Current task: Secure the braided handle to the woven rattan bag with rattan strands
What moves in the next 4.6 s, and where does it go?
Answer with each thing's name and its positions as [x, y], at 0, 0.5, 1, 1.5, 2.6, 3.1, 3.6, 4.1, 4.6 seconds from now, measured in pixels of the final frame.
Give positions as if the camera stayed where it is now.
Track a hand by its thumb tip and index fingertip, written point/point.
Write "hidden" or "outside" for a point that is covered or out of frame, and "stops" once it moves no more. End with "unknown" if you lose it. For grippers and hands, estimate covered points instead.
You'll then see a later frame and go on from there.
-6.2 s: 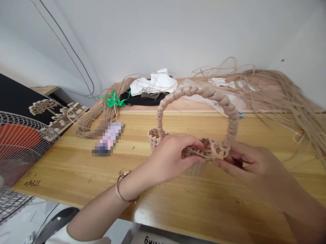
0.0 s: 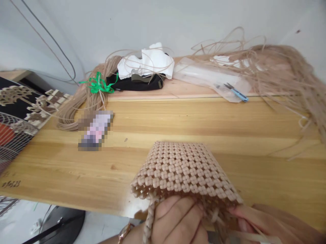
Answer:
woven rattan bag with braided handle: [184, 176] [195, 205] [188, 233] [189, 234] [202, 189] [189, 183] [191, 170] [185, 237] [186, 243]
left hand: [206, 237]/[202, 222] [200, 178]/[203, 180] [191, 186]/[197, 194] [199, 205]/[212, 198] [206, 206]/[216, 210] [210, 238]/[210, 231] [202, 200]/[219, 189] [200, 232]/[200, 205] [204, 230]/[200, 209]

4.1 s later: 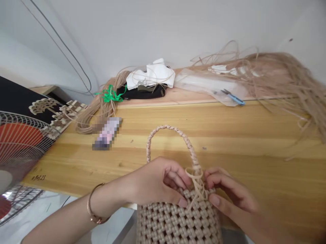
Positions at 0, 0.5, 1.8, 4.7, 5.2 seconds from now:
woven rattan bag with braided handle: [179, 218] [179, 221] [179, 222] [178, 205] [178, 212]
left hand: [190, 211]/[192, 192] [194, 210]/[192, 195] [193, 199]/[194, 196] [205, 214]/[211, 201] [201, 220]/[205, 206]
right hand: [211, 194]/[209, 194] [195, 178]/[193, 173] [205, 187]/[200, 166] unknown

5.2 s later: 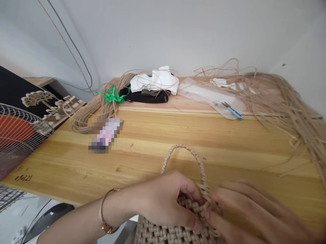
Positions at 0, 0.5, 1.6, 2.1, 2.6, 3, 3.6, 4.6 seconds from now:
woven rattan bag with braided handle: [182, 228] [182, 232] [178, 233] [183, 227] [184, 228] [189, 227] [191, 235] [193, 236]
left hand: [207, 237]/[209, 221] [209, 241]/[210, 229] [205, 230]/[212, 213] outside/[212, 218] [211, 239]/[205, 228] [213, 217]/[210, 222] [212, 223]/[213, 216] [217, 220]/[216, 223]
right hand: [227, 214]/[207, 217] [220, 215]/[221, 222] unknown

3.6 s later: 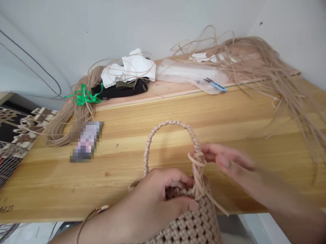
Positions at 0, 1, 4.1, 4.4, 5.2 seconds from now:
woven rattan bag with braided handle: [181, 222] [182, 225] [155, 174] [148, 159] [160, 167]
left hand: [201, 205]/[202, 196] [204, 202]/[204, 204] [181, 212]/[187, 190] [177, 170]/[183, 159] [170, 135]/[177, 130]
right hand: [211, 161]/[192, 154] [207, 198]/[197, 171] unknown

